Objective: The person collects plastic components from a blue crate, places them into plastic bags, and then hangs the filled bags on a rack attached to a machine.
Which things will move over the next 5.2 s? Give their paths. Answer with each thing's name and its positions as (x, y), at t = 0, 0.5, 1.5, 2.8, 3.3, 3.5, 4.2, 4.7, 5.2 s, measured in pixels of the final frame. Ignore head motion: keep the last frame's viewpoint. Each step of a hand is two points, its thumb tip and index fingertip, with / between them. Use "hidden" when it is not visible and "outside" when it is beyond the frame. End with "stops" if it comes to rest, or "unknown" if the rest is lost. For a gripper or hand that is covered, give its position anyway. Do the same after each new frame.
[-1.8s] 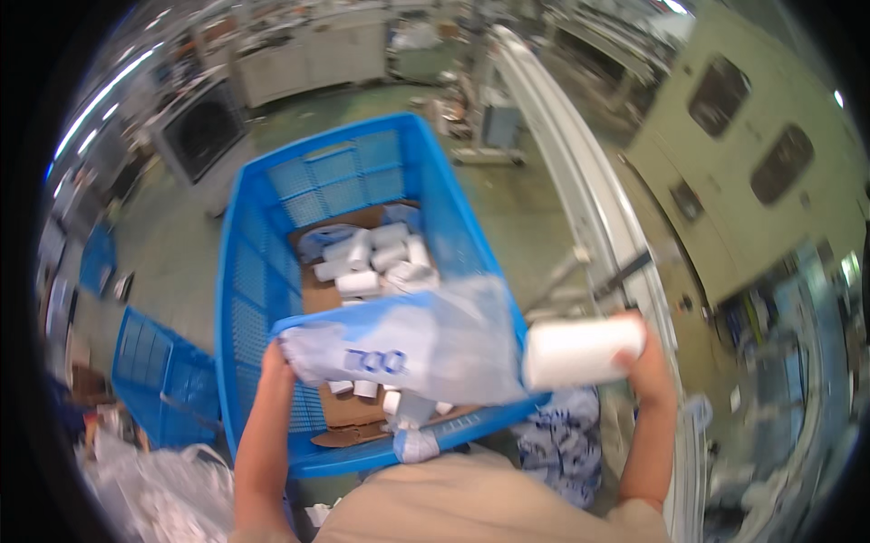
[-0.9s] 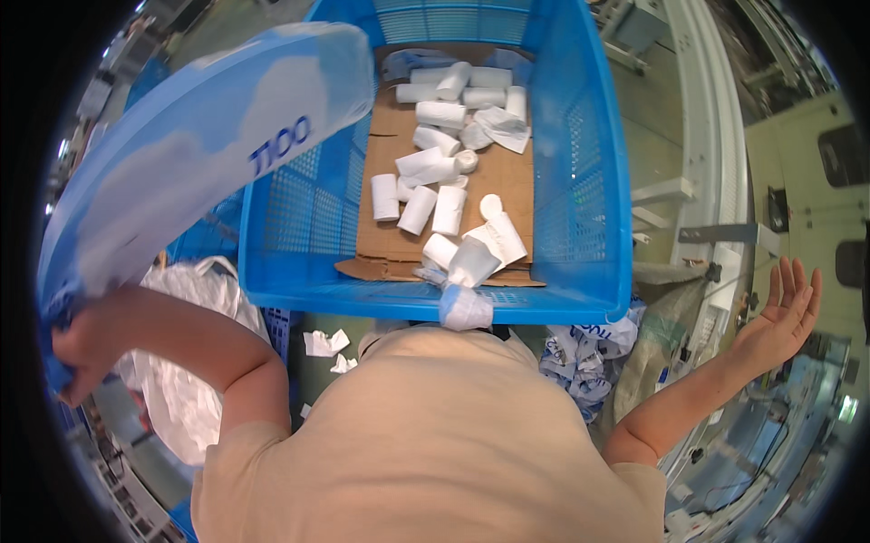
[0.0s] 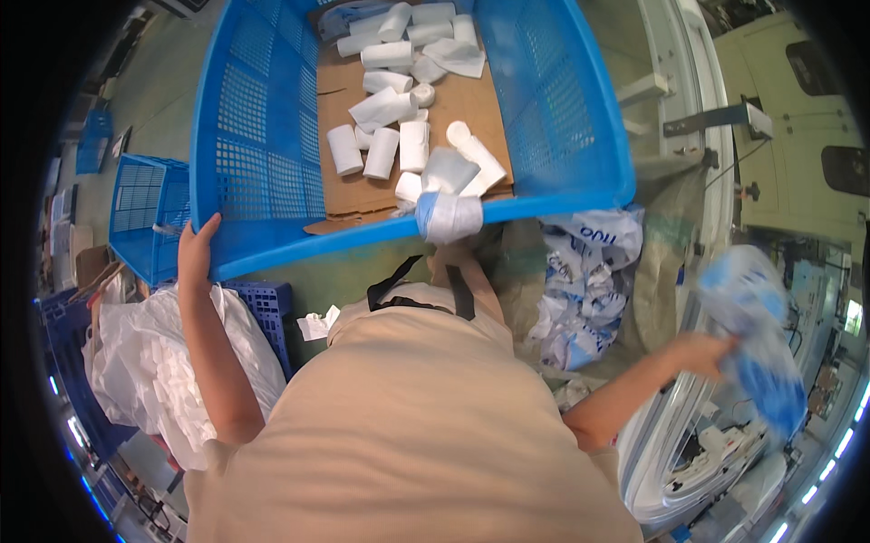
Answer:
blue and white plastic bag: (754, 333) (587, 315) hidden hidden hidden hidden hidden hidden hidden
large blue crate of paper rolls: (408, 122) (395, 90) (453, 79) (341, 34) (356, 119) (366, 132) (393, 107) stops
blue and white plastic bag: hidden (396, 359) (396, 359) (396, 359) (396, 359) (396, 359) (396, 359) (398, 331) (422, 329)
left hand: (219, 213)/(213, 205) (219, 214)/(215, 198) (314, 391)/(319, 391) (198, 241)/(190, 203) (230, 196)/(244, 187) (208, 163)/(221, 156) (244, 232)/(243, 214) (282, 271)/(279, 247) (415, 362)/(414, 356)
right hand: (712, 328)/(731, 334) (541, 341)/(550, 333) (461, 165)/(484, 174) unknown

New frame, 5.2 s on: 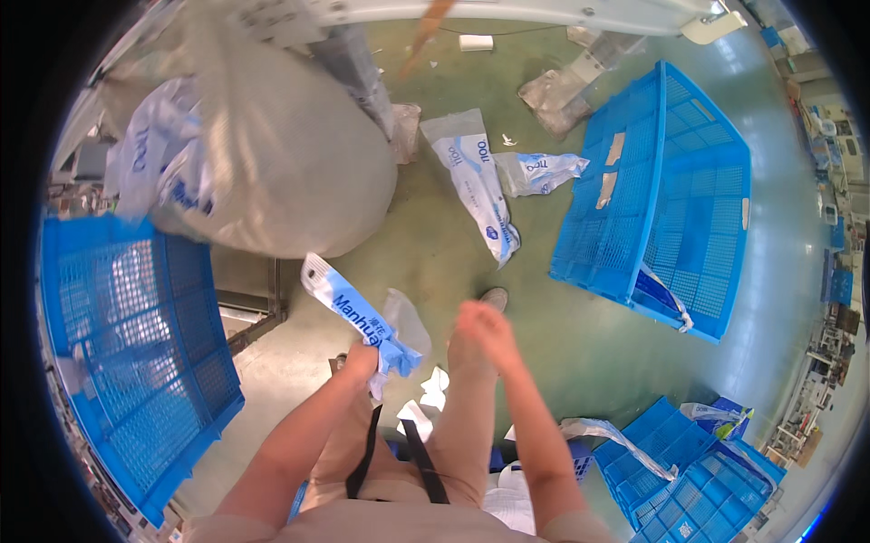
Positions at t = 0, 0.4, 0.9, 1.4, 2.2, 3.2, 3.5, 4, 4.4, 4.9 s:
large blue crate of paper rolls: (136, 353) (136, 353) (136, 353) (136, 353) (136, 353) (136, 353) (136, 353) (136, 353) (136, 353) (122, 334)
blue and white plastic bag: (364, 320) (414, 215) (445, 241) (416, 302) (96, 193) (328, 159) hidden hidden hidden hidden
blue and white plastic bag: (474, 181) (474, 181) (475, 204) (381, 295) (89, 199) (304, 159) hidden hidden hidden hidden
blue and white plastic bag: (541, 172) (541, 172) (509, 270) (451, 314) (81, 206) (316, 159) hidden hidden hidden hidden
left hand: (388, 345)/(388, 342) (435, 227)/(436, 225) (462, 271)/(455, 268) (477, 365)/(449, 280) (59, 234)/(70, 218) (275, 177)/(270, 180) (227, 239)/(227, 235) (265, 383)/(271, 381) (283, 430)/(287, 428) (412, 518)/(417, 511)
right hand: (468, 323)/(468, 311) (546, 188)/(569, 177) (456, 246)/(456, 257) (472, 346)/(453, 324) (105, 197)/(80, 175) (345, 163)/(354, 152) (106, 177)/(109, 165) (306, 156)/(314, 147) (78, 227)/(90, 214) (78, 387)/(81, 370)

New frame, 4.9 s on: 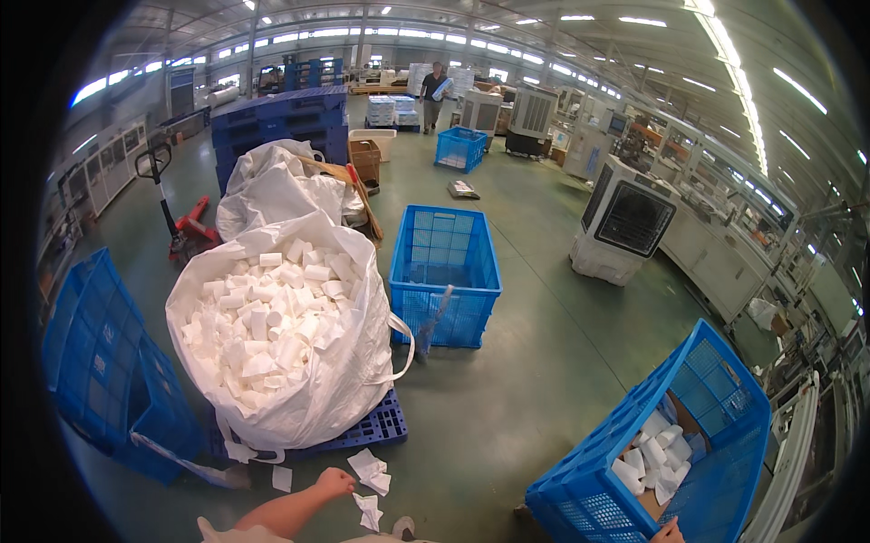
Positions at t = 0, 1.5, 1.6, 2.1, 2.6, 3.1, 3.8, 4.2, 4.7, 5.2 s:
large blue crate of paper rolls: (659, 455) (661, 467) (663, 474) (666, 455) stops
blue and white plastic bag: (663, 406) (663, 406) (663, 406) (663, 406) (647, 414) (717, 395) (641, 447) (638, 472) (642, 467) (700, 377)
blue and white plastic bag: (697, 445) (697, 445) (697, 445) (697, 445) (697, 445) (697, 445) (697, 445) (697, 445) (697, 450) (746, 388)
left hand: (353, 482)/(352, 486) (488, 380)/(487, 378) (487, 376)/(487, 375) (651, 286)/(649, 293) (704, 343)/(716, 337) (710, 336)/(718, 335) (694, 434)/(699, 436) (691, 442)/(696, 443) (695, 444)/(698, 445) (760, 383)/(762, 391)
right hand: (672, 526)/(670, 528) (661, 537)/outside (660, 539)/outside (669, 439)/(667, 445) (650, 411)/(650, 411) (726, 403)/(726, 413) (636, 441)/(634, 452) (641, 434)/(635, 447) (641, 428)/(636, 444) (708, 379)/(708, 392)

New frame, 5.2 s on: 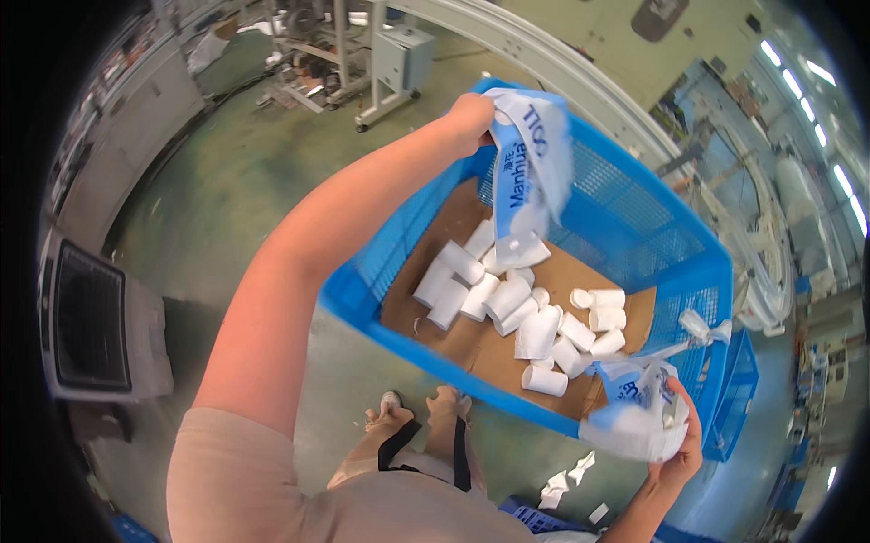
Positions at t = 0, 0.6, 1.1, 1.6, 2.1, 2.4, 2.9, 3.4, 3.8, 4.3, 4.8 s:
blue and white plastic bag: (636, 407) (402, 307) outside (161, 504) (182, 391) (181, 445) (181, 515) (182, 512) (153, 503) hidden hidden
blue and white plastic bag: (527, 170) (256, 485) outside (269, 485) (218, 454) (239, 498) (195, 530) (186, 507) (158, 499) hidden hidden
left hand: (497, 113)/(506, 108) (217, 461)/(224, 449) (245, 521)/(249, 507) (301, 513)/(302, 504) (240, 526)/(241, 512) (200, 530)/(203, 520) (160, 501)/(170, 487) (161, 517)/(167, 512) (127, 502)/(132, 504) unknown
right hand: (680, 420)/(673, 395) (447, 233)/(454, 180) (268, 542)/(257, 538) (154, 471)/(158, 469) (158, 343)/(160, 332) (168, 400)/(166, 391) (186, 467)/(182, 459) (173, 462)/(181, 452) (171, 458)/(174, 450) (116, 449)/(102, 424) (145, 431)/(145, 430)

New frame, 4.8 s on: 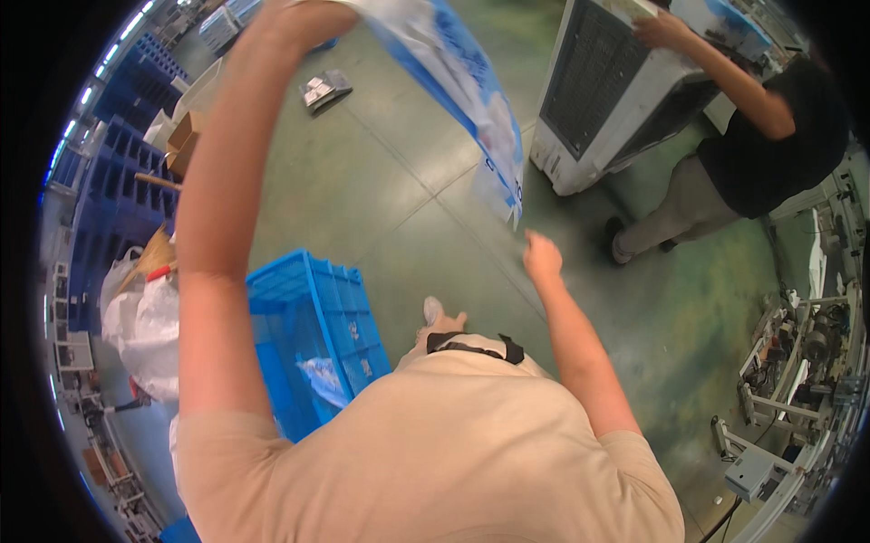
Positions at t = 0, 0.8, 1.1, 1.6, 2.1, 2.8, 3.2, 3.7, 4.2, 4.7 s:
blue and white plastic bag: (459, 88) (336, 236) (348, 59) (382, 76) outside outside outside outside outside outside
blue and white plastic bag: (459, 88) (336, 236) (348, 59) (382, 76) outside outside outside outside outside outside
left hand: outside (319, 182)/(318, 186) (369, 46)/(371, 51) (381, 61)/(382, 65) outside outside outside outside outside outside
right hand: (529, 248)/(526, 240) (531, 223)/(534, 230) (507, 46)/(509, 46) (585, 30)/(589, 32) (551, 22)/(552, 23) outside outside outside outside outside

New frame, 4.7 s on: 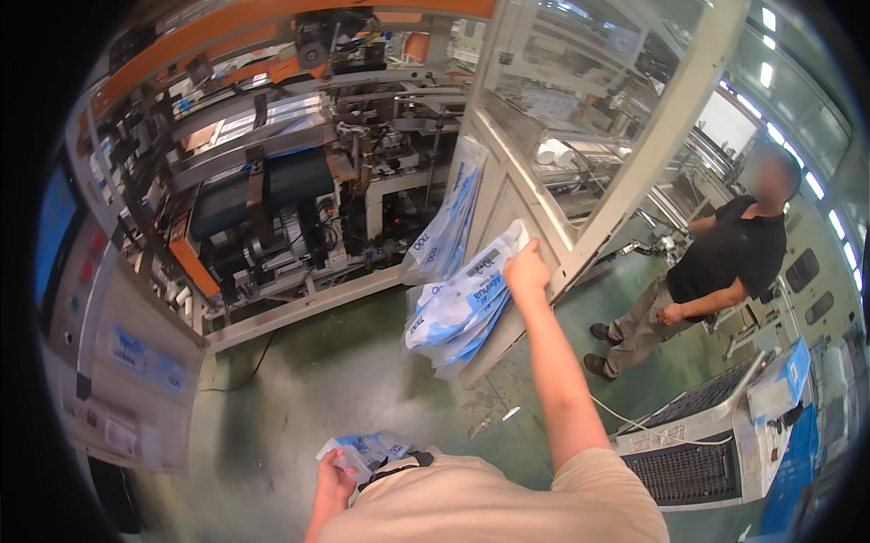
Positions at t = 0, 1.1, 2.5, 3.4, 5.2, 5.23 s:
blue and white plastic bag: (364, 452) (517, 479) outside (765, 489) (807, 441) (808, 441)
blue and white plastic bag: (364, 452) (517, 479) outside (765, 489) (807, 441) (808, 441)
left hand: (332, 451)/(336, 454) (499, 528)/(490, 528) (777, 525)/(773, 530) (774, 470)/(773, 472) (810, 436)/(808, 437) (810, 436)/(808, 437)
right hand: (509, 259)/(534, 245) (481, 526)/(482, 519) outside outside (819, 468)/(820, 467) (819, 468)/(820, 467)

